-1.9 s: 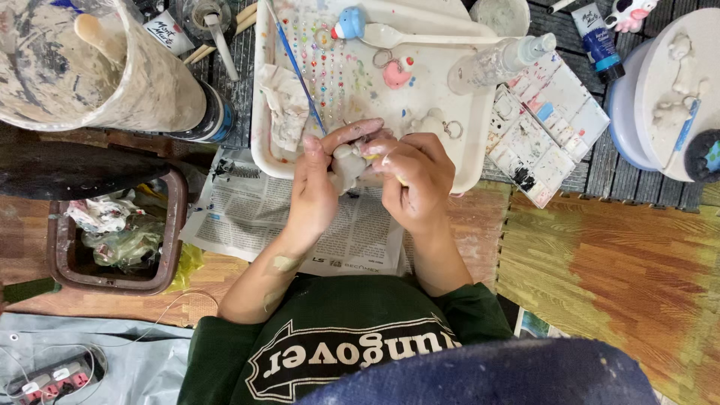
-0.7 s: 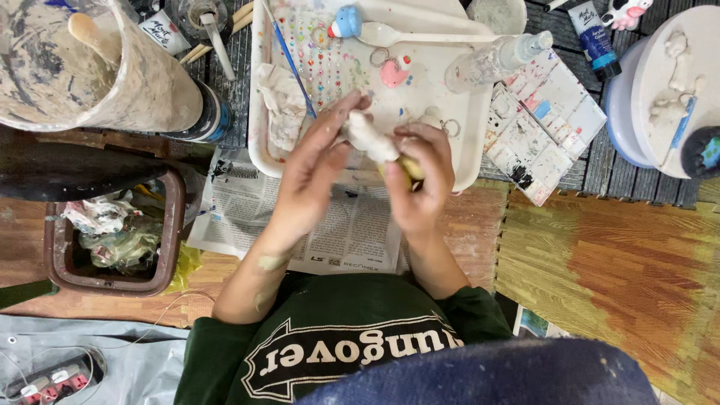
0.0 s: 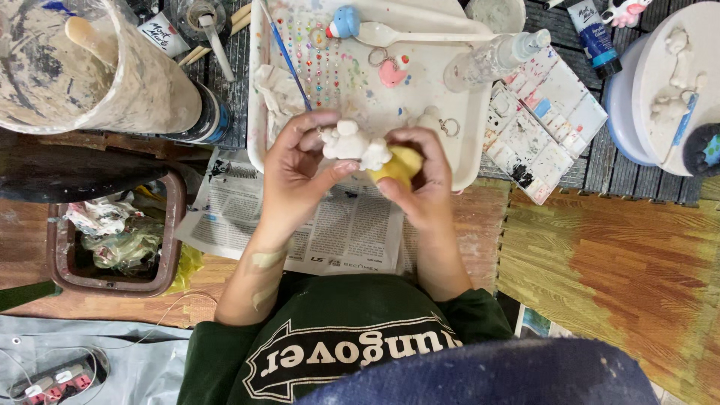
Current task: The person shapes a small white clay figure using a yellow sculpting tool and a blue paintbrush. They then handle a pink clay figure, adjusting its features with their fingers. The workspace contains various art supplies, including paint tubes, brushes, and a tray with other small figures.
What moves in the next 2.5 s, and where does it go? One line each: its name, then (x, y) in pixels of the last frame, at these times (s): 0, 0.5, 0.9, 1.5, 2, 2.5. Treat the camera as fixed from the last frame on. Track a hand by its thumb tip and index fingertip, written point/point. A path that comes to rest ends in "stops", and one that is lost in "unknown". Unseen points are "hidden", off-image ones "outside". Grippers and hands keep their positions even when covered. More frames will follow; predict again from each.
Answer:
folded yellow sponge: (398, 166) (387, 150) (408, 157) (404, 166) (434, 160) (433, 163)
left hand: (353, 167)/(335, 116) (355, 164)/(348, 128) (358, 157)/(321, 103) (361, 157)/(318, 105) (359, 155)/(318, 94) (352, 157)/(306, 104)
right hand: (384, 181)/(400, 139) (397, 157)/(393, 165) (396, 153)/(423, 126) (393, 156)/(419, 133) (425, 154)/(454, 136) (427, 152)/(444, 142)

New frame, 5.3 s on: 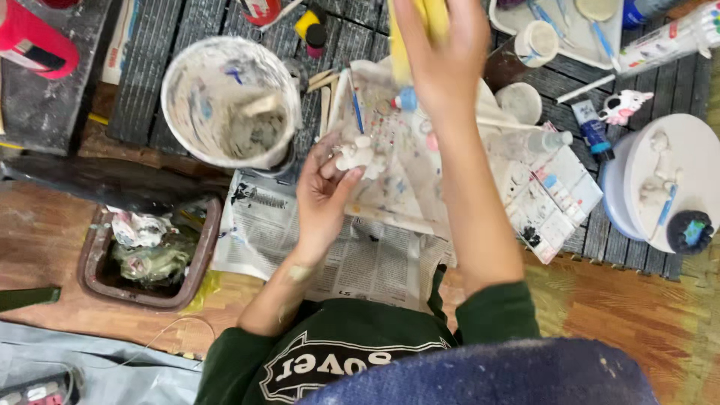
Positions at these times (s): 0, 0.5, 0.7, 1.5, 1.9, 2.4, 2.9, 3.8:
white clay bear keychain figure: (360, 158) (375, 167) (387, 180) (395, 189) (406, 198) stops
folded yellow sponge: (414, 34) (398, 201) (423, 216) (432, 214) (450, 210) (442, 219) (423, 204) (457, 222)
left hand: (358, 172)/(338, 132) (379, 188)/(359, 144) (383, 196)/(374, 158) (391, 205)/(388, 174) (399, 214)/(395, 182) (400, 211)/(396, 181) (404, 210)/(402, 180) (396, 206)/(390, 175)
right hand: (405, 9)/outside (397, 193)/(402, 192) (411, 201)/(423, 201) (423, 200)/(430, 199) (433, 194)/(442, 195) (433, 206)/(438, 206) (426, 204)/(429, 208) (444, 208)/(454, 208)

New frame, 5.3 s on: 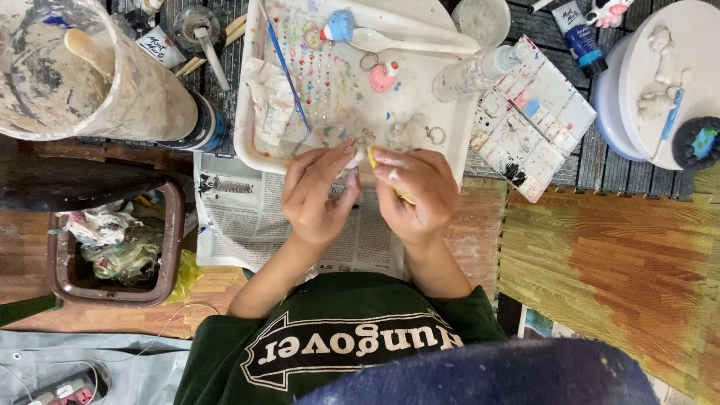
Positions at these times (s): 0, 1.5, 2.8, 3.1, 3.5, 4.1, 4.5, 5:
white clay bear keychain figure: (353, 155) (346, 155) (343, 141) (340, 139) (341, 141) (347, 149) (347, 148) (338, 141)
folded yellow sponge: (387, 177) (355, 165) (431, 160) (388, 172) (385, 178) (405, 163) (397, 165) (390, 165)
left hand: (355, 169)/(348, 148) (353, 164)/(324, 137) (336, 154)/(314, 112) (341, 157)/(325, 120) (342, 163)/(330, 129) (347, 167)/(334, 139) (347, 163)/(334, 143) (340, 159)/(324, 132)
right hand: (374, 160)/(379, 169) (359, 168)/(365, 172) (416, 145)/(424, 141) (374, 160)/(381, 158) (373, 165)/(381, 164) (388, 146)/(395, 146) (381, 151)/(386, 148) (373, 150)/(381, 150)

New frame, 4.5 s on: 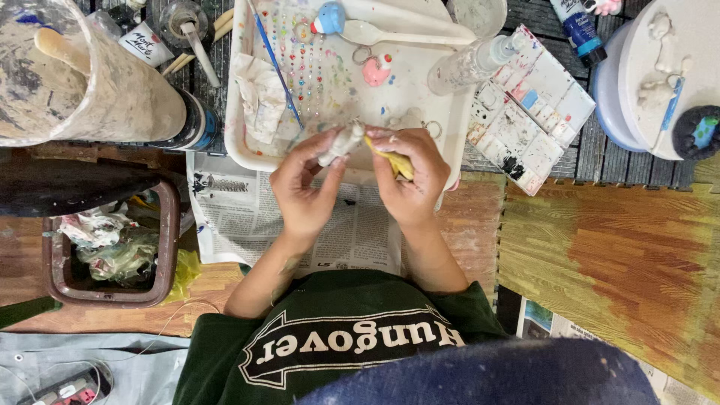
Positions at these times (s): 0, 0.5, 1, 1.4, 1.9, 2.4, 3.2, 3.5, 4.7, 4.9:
white clay bear keychain figure: (342, 144) (332, 137) (330, 134) (329, 136) (336, 131) (341, 142) (340, 148) stops
folded yellow sponge: (393, 161) (385, 161) (380, 161) (372, 167) (363, 179) (387, 165) (390, 179) (399, 170) (400, 166) (388, 170)
left hand: (342, 159)/(328, 139) (335, 155)/(318, 129) (313, 144)/(315, 123) (312, 142)/(320, 116) (323, 145)/(320, 115) (338, 157)/(330, 113) (338, 163)/(328, 122) (330, 160)/(329, 123) (344, 162)/(341, 126) (349, 166)/(343, 132)
right hand: (376, 147)/(381, 144) (368, 146)/(375, 146) (363, 147)/(371, 144) (360, 146)/(363, 148) (347, 164)/(355, 164) (369, 148)/(379, 150) (369, 157)/(374, 162) (375, 157)/(391, 156) (378, 150)/(392, 152) (364, 152)/(377, 157)

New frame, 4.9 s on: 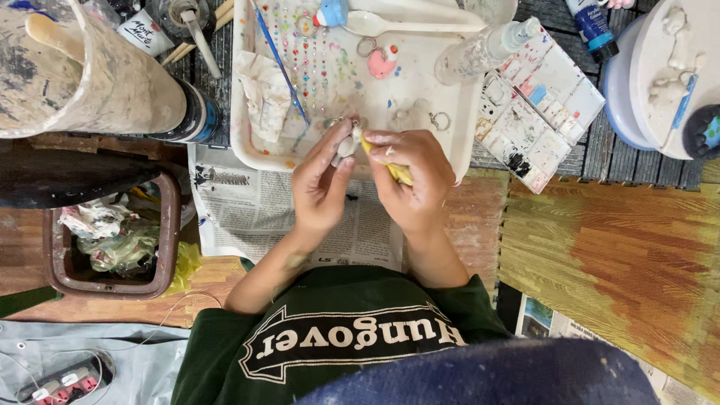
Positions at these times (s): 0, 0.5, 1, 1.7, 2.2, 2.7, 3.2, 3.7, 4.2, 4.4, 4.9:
white clay bear keychain figure: (348, 145) (349, 144) (332, 135) (338, 141) (342, 144) (335, 143) (338, 140) (345, 144) (346, 141) (344, 141) (348, 147)
folded yellow sponge: (391, 166) (405, 165) (402, 162) (385, 175) (395, 166) (375, 177) (362, 173) (349, 169) (371, 192) (370, 194) (360, 167)
left hand: (351, 161)/(346, 127) (350, 160)/(346, 127) (317, 135)/(318, 105) (288, 135)/(311, 96) (312, 141)/(321, 101) (340, 183)/(326, 102) (348, 188)/(324, 115) (352, 185)/(324, 112) (353, 173)/(320, 108) (357, 174)/(316, 108) (350, 178)/(328, 107)
right hand: (367, 148)/(381, 153) (381, 146)/(395, 149) (380, 147)/(394, 142) (360, 160)/(368, 163) (371, 154)/(383, 152) (359, 169)/(369, 172) (352, 170)/(345, 171) (354, 166)/(363, 175) (347, 174)/(352, 177) (355, 180)/(358, 181) (358, 162)/(364, 171)

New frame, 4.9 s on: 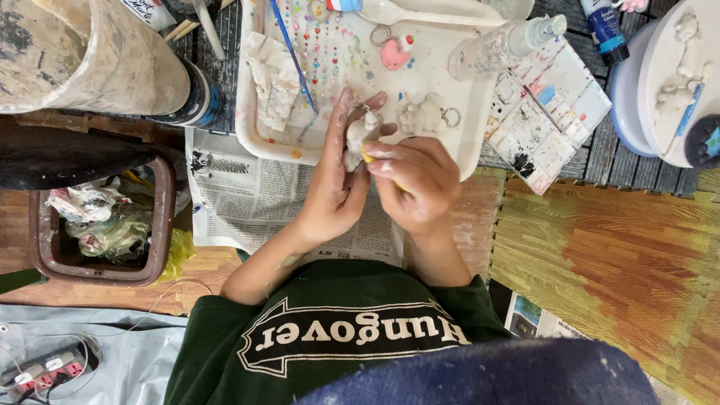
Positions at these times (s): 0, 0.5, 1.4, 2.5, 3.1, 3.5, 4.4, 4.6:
white clay bear keychain figure: (361, 138) (363, 134) (348, 137) (331, 143) (337, 150) (333, 148) (321, 137) (327, 138)
folded yellow sponge: (374, 160) (362, 168) (420, 166) (379, 189) (386, 188) (386, 181) (382, 180) (381, 189)
left hand: (360, 170)/(344, 96) (360, 174)/(344, 98) (314, 132)/(341, 104) (317, 156)/(312, 141) (333, 175)/(320, 155) (326, 169)/(315, 152) (303, 149)/(296, 121) (317, 149)/(304, 109)
right hand: (370, 155)/(377, 164) (367, 161)/(372, 169) (404, 152)/(423, 144) (360, 178)/(372, 170) stops

